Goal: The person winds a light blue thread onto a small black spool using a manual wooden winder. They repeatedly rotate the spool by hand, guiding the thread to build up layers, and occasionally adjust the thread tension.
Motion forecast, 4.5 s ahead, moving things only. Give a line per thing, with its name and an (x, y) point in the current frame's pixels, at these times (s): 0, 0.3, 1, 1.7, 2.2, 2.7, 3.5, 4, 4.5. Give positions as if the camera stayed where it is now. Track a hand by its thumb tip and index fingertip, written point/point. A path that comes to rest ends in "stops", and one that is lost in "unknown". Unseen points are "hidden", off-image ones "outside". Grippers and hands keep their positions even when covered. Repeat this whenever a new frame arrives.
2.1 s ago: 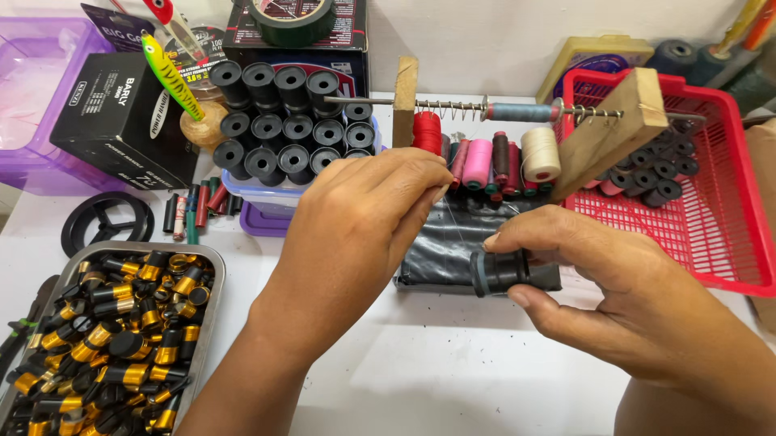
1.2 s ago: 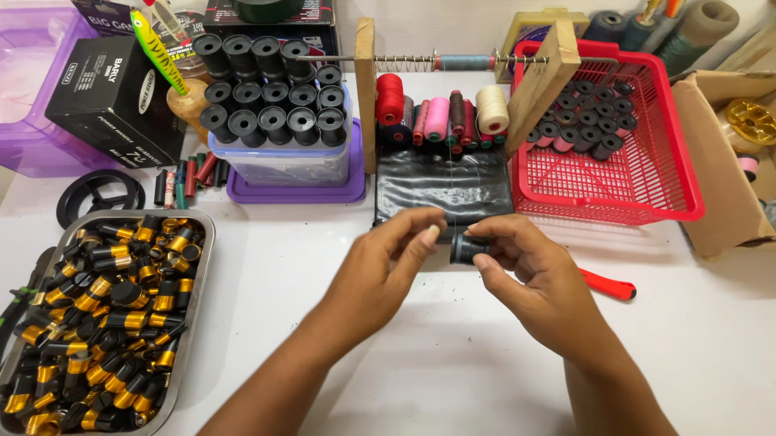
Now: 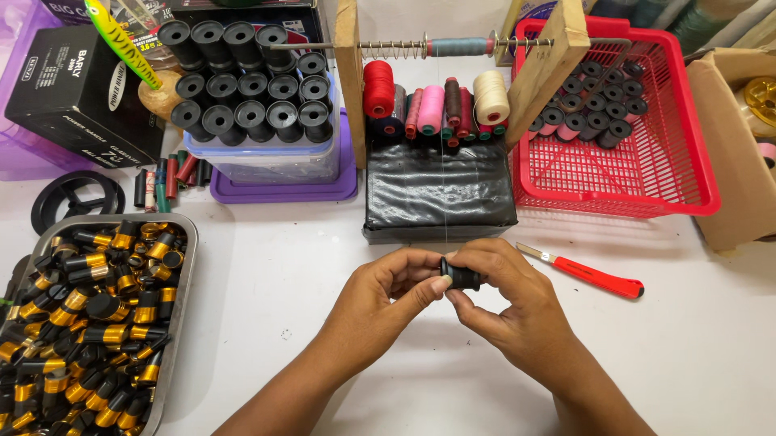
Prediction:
left hand: (445, 284)/(452, 266) (447, 284)/(452, 267) (443, 276)/(449, 278) (442, 274)/(449, 278) (442, 278)/(449, 274) (450, 296)/(456, 255) (450, 295)/(454, 255) (450, 296)/(449, 246) (449, 295)/(453, 252)
right hand: (450, 293)/(447, 261) (453, 294)/(451, 265) (448, 296)/(448, 263) (459, 297)/(448, 266) (462, 295)/(450, 266) (477, 297)/(460, 257) (465, 299)/(461, 249) (468, 295)/(454, 264) (465, 296)/(449, 255)

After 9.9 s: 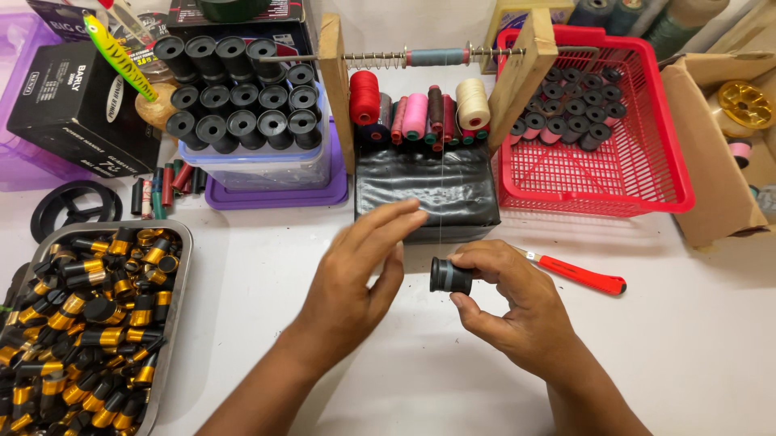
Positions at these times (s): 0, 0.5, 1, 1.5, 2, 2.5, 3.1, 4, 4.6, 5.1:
small black spool with light blue thread band: (451, 276) (468, 293) (483, 306) (573, 245) (520, 224) (467, 267) (488, 292) (544, 222) (478, 242) (464, 266)
light blue thread strand: (441, 206) (449, 229) (448, 227) (430, 191) (422, 198) (447, 229) (446, 234) (424, 228) (437, 172) (443, 225)
left hand: (398, 249)/(424, 215) (464, 167)/(455, 149) (447, 152)/(440, 148) (467, 277)/(455, 272) (470, 301)/(463, 309) (440, 187)/(435, 190) (420, 190)/(417, 191) (456, 301)/(449, 301) (457, 238)/(454, 235) (429, 169)/(426, 173)
right hand: (456, 297)/(456, 261) (472, 314)/(476, 276) (488, 330)/(498, 289) (589, 266)/(594, 232) (538, 229)/(531, 212) (478, 280)/(474, 255) (497, 309)/(496, 280) (571, 231)/(557, 209) (486, 258)/(486, 230) (482, 276)/(470, 259)

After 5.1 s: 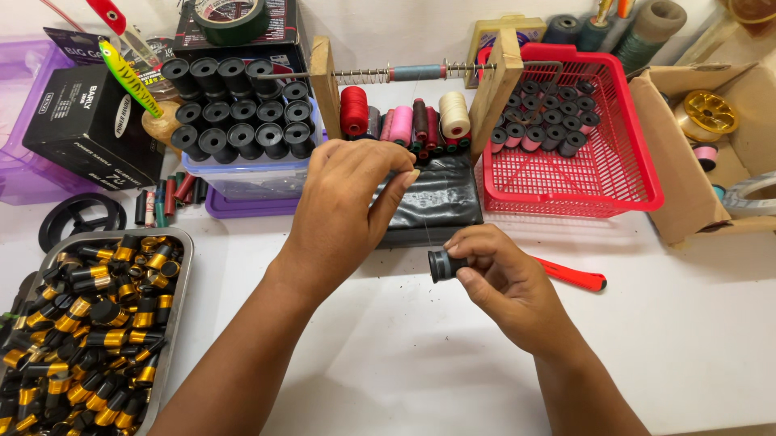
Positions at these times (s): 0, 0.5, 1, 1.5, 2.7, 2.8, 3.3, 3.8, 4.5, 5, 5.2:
small black spool with light blue thread band: (447, 263) (478, 281) (509, 233) (491, 224) (471, 309) (483, 307) (516, 232) (484, 225) (442, 266) (453, 287) (493, 299)
light blue thread strand: (426, 224) (436, 230) (411, 225) (411, 238) (428, 260) (432, 270) (395, 223) (394, 230) (426, 229) (419, 230) (434, 230)
left hand: (409, 171)/(407, 175) (409, 193)/(405, 197) (415, 278)/(412, 273) (428, 306)/(421, 307) (420, 218)/(384, 220) (424, 234)/(385, 224) (426, 280)/(420, 269) (435, 301)/(428, 308) (421, 189)/(415, 194) (397, 180)/(399, 180) (404, 203)/(403, 196)
right hand: (464, 272)/(452, 256) (495, 293)/(498, 272) (532, 242)/(529, 222) (513, 225)/(504, 214) (487, 309)/(474, 288) (503, 310)/(487, 287) (545, 237)/(532, 218) (499, 228)/(495, 215) (450, 284)/(446, 256) (464, 305)/(457, 275) (512, 313)/(504, 280)

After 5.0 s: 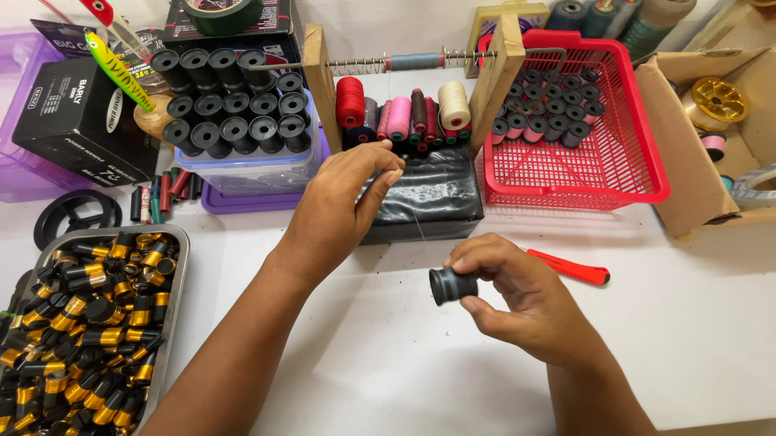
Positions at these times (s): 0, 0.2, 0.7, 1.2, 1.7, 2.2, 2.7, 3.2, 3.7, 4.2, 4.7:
small black spool with light blue thread band: (453, 285) (494, 297) (525, 217) (484, 221) (445, 253) (467, 294) (544, 287) (505, 217) (459, 232) (435, 275) (472, 306)
light blue thread strand: (418, 226) (434, 226) (410, 230) (407, 226) (422, 225) (427, 237) (457, 247) (395, 230) (386, 213) (407, 230) (421, 236)
left hand: (395, 175)/(397, 174) (402, 198)/(402, 190) (422, 297)/(421, 295) (430, 310)/(424, 314) (416, 204)/(409, 204) (415, 199)/(392, 207) (419, 237)/(401, 234) (426, 331)/(418, 308) (418, 297)/(414, 294) (388, 176)/(388, 178) (397, 195)/(393, 198)
right hand: (464, 303)/(457, 273) (514, 312)/(506, 278) (547, 230)/(541, 205) (496, 232)/(492, 211) (453, 272)/(450, 244) (483, 302)/(478, 281) (581, 291)/(562, 264) (529, 220)/(520, 208) (467, 241)/(470, 223) (445, 291)/(441, 268) (499, 313)/(490, 296)

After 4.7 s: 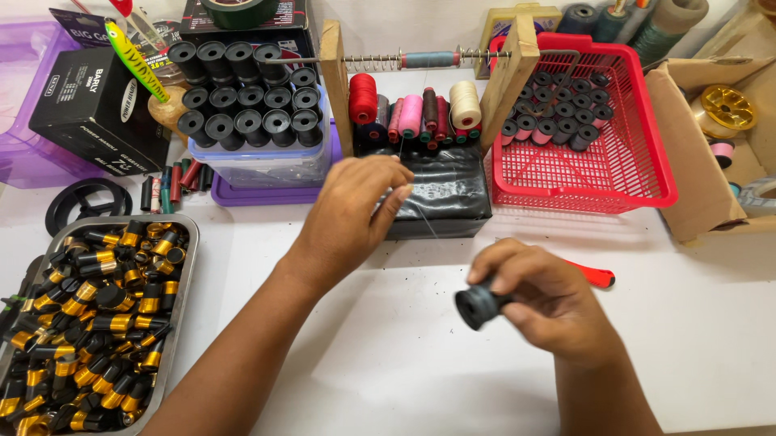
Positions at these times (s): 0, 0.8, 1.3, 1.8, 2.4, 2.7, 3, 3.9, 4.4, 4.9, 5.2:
small black spool with light blue thread band: (481, 303) (525, 211) (462, 241) (447, 278) (571, 306) (595, 262) (556, 208) (451, 250) (447, 258) (465, 283) (503, 274)
light blue thread strand: (432, 233) (416, 234) (406, 211) (419, 229) (447, 222) (458, 229) (401, 240) (428, 228) (421, 223) (429, 236) (443, 240)
left hand: (409, 191)/(404, 195) (428, 313)/(417, 324) (427, 280)/(420, 279) (406, 181)/(403, 189) (408, 206)/(407, 209) (411, 228)/(404, 233) (417, 301)/(412, 301) (418, 206)/(415, 210) (407, 177)/(406, 182) (422, 213)/(413, 217) (412, 226)/(417, 221)
right hand: (509, 310)/(500, 293) (554, 213)/(545, 203) (469, 248)/(470, 226) (457, 292)/(454, 271) (612, 314)/(586, 282) (632, 269)/(613, 238) (586, 216)/(577, 199) (456, 267)/(453, 240) (453, 280)/(451, 255) (480, 293)/(475, 272) (534, 289)/(526, 262)

